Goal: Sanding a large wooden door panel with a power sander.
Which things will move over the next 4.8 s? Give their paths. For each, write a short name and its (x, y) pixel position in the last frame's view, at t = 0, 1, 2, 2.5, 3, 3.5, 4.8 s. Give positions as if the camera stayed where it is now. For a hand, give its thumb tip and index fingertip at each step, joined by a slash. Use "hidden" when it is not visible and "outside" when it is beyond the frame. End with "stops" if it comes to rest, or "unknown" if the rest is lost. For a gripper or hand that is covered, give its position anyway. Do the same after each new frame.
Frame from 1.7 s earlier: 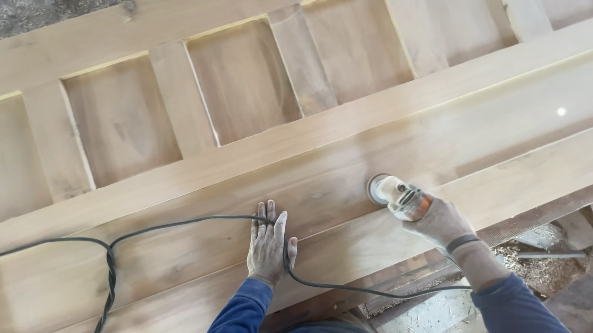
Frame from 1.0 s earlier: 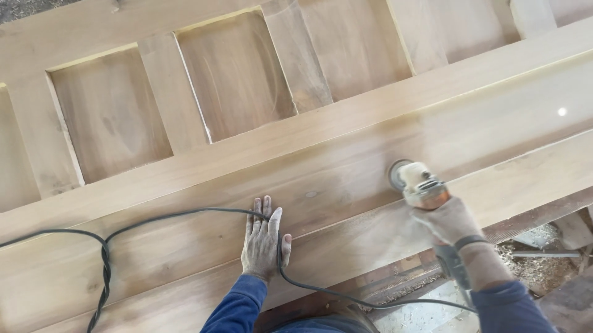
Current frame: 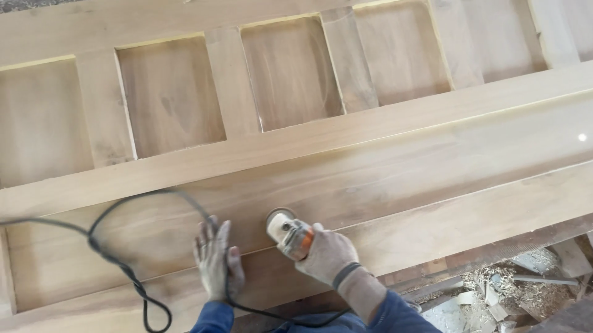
orange and gray power sander: (296, 240) (457, 194) (255, 254) (367, 232) (460, 205) (488, 201) (218, 263)
black power cord: (171, 191) (206, 211) (123, 215) (172, 224) (256, 209) (262, 206) (59, 267)
left hand: (238, 248)/(230, 222) (284, 240)/(273, 213) (201, 246)/(193, 225) (257, 237)/(242, 215) (334, 243)/(325, 215) (336, 242)/(330, 216) (156, 271)/(140, 252)
right hand: (299, 261)/(315, 240) (435, 204)/(449, 204) (263, 274)/(278, 249) (366, 250)/(377, 232) (451, 225)/(458, 208) (470, 211)/(482, 212) (226, 281)/(244, 257)

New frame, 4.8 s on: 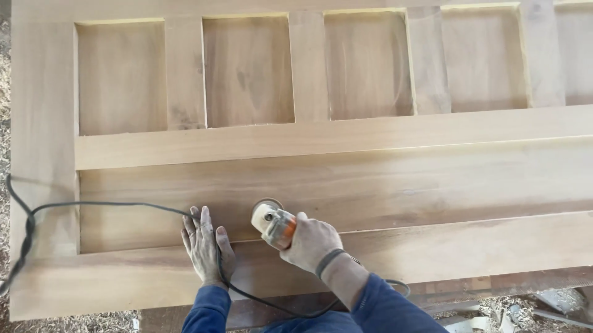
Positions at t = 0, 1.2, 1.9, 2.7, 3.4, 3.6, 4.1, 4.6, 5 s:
orange and gray power sander: (280, 229) (539, 211) (402, 219) (384, 189) (545, 193) (555, 196) (426, 202) (304, 199) (300, 184)
black power cord: (139, 204) (279, 173) (232, 159) (215, 172) (268, 163) (270, 160) (273, 153) (174, 154) (185, 167)
left hand: (220, 227)/(204, 205) (350, 210)/(345, 183) (305, 202)/(292, 177) (293, 195)/(276, 172) (339, 192)/(327, 165) (341, 191)/(329, 164) (338, 191)/(333, 169) (230, 199)/(234, 174) (256, 201)/(249, 178)
right hand: (286, 248)/(304, 229) (518, 208)/(534, 216) (388, 236)/(403, 226) (380, 209)/(398, 194) (522, 198)/(537, 202) (533, 197)/(548, 201) (411, 216)/(428, 213) (302, 218)/(321, 202) (300, 201)/(319, 187)

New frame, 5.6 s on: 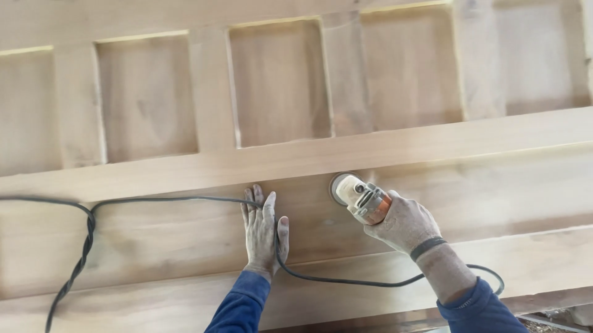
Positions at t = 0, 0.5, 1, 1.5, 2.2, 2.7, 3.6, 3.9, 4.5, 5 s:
orange and gray power sander: (370, 204) (501, 193) (527, 194) (401, 214) (168, 248) (284, 221) (470, 206) (530, 195) (510, 206) (383, 215)
black power cord: (195, 197) (295, 184) (314, 176) (196, 195) (29, 229) (109, 210) (288, 189) (325, 181) (329, 177) (232, 188)
left hand: (283, 216)/(270, 192) (378, 214)/(365, 185) (383, 219)/(382, 191) (268, 251)/(267, 222) (114, 294)/(99, 271) (207, 234)/(186, 209) (369, 225)/(362, 191) (402, 224)/(400, 190) (392, 221)/(388, 191) (288, 221)/(276, 194)
right hand: (364, 225)/(385, 208) (488, 214)/(497, 202) (506, 204)/(513, 206) (385, 232)/(403, 223) (172, 268)/(194, 244) (279, 244)/(298, 224) (460, 226)/(474, 213) (516, 216)/(522, 202) (492, 219)/(499, 218) (382, 236)/(400, 220)

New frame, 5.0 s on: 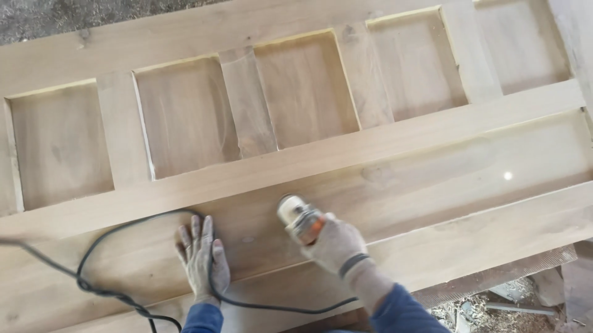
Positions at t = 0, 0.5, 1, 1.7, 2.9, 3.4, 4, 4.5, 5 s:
orange and gray power sander: (306, 225) (331, 207) (485, 173) (571, 156) (386, 224) (480, 185) (558, 167) (470, 186) (382, 210)
black power cord: (162, 214) (185, 215) (327, 187) (362, 181) (272, 206) (336, 185) (351, 183) (333, 187) (262, 204)
left hand: (219, 240)/(210, 215) (263, 222)/(239, 203) (396, 204)/(379, 178) (413, 201)/(404, 174) (328, 228)/(315, 204) (399, 211)/(391, 182) (412, 210)/(407, 182) (388, 212)/(376, 185) (311, 224)/(290, 204)
right hand: (304, 245)/(324, 228) (337, 228)/(351, 208) (487, 190)/(496, 178) (559, 171)/(569, 171) (399, 245)/(407, 226) (480, 205)/(493, 191) (538, 178)/(553, 181) (470, 204)/(478, 193) (396, 228)/(404, 209)

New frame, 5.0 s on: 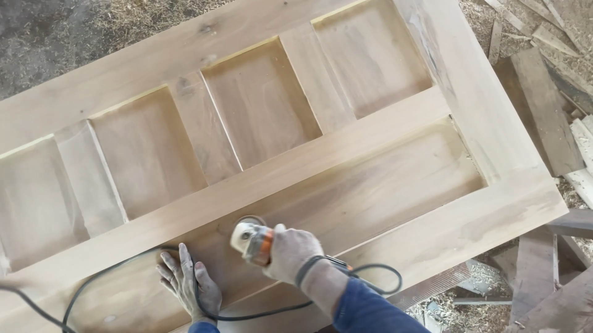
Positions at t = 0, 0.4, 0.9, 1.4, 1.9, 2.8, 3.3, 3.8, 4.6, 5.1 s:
orange and gray power sander: (258, 246) (344, 196) (457, 150) (455, 187) (342, 219) (475, 182) (420, 205) (316, 238) (471, 177) (452, 179)
black power cord: (144, 253) (184, 232) (240, 204) (240, 199) (213, 205) (251, 195) (244, 194) (208, 211) (275, 200) (275, 197)
left hand: (200, 263)/(183, 244) (257, 240)/(240, 215) (309, 224)/(301, 196) (305, 223)/(299, 195) (270, 226)/(263, 201) (314, 221)/(308, 192) (308, 220)/(304, 193) (261, 238)/(264, 217) (346, 236)/(344, 209) (342, 235)/(339, 208)
right hand: (271, 264)/(285, 241) (338, 211)/(361, 201) (446, 171)/(458, 161) (440, 203)/(450, 201) (350, 237)/(365, 220) (456, 195)/(472, 200) (407, 220)/(420, 215) (328, 257)/(342, 238) (466, 198)/(475, 185) (444, 198)/(451, 188)

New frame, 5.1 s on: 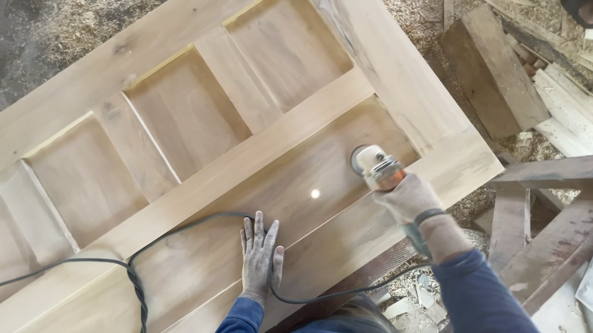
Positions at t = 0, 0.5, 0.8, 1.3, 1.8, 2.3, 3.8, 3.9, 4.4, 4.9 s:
orange and gray power sander: (385, 176) (277, 247) (329, 195) (403, 177) (340, 212) (348, 192) (170, 310) (189, 299) (310, 244) (374, 211)
black power cord: (204, 219) (165, 230) (156, 237) (162, 236) (162, 235) (166, 237) (133, 301) (122, 307) (134, 254) (135, 247)
left hand: (279, 247)/(275, 221) (224, 263)/(214, 238) (222, 266)/(210, 240) (226, 265)/(215, 239) (226, 264)/(216, 239) (230, 267)/(219, 242) outside/(89, 324) outside (203, 324)/(197, 298) (186, 311)/(167, 291)
right hand: (377, 197)/(386, 185) (289, 266)/(303, 241) (319, 210)/(341, 202) (383, 190)/(402, 192) (330, 229)/(346, 221) (340, 209)/(358, 199) (178, 332)/(194, 304) (197, 322)/(211, 296) (309, 266)/(320, 245) (356, 228)/(375, 227)

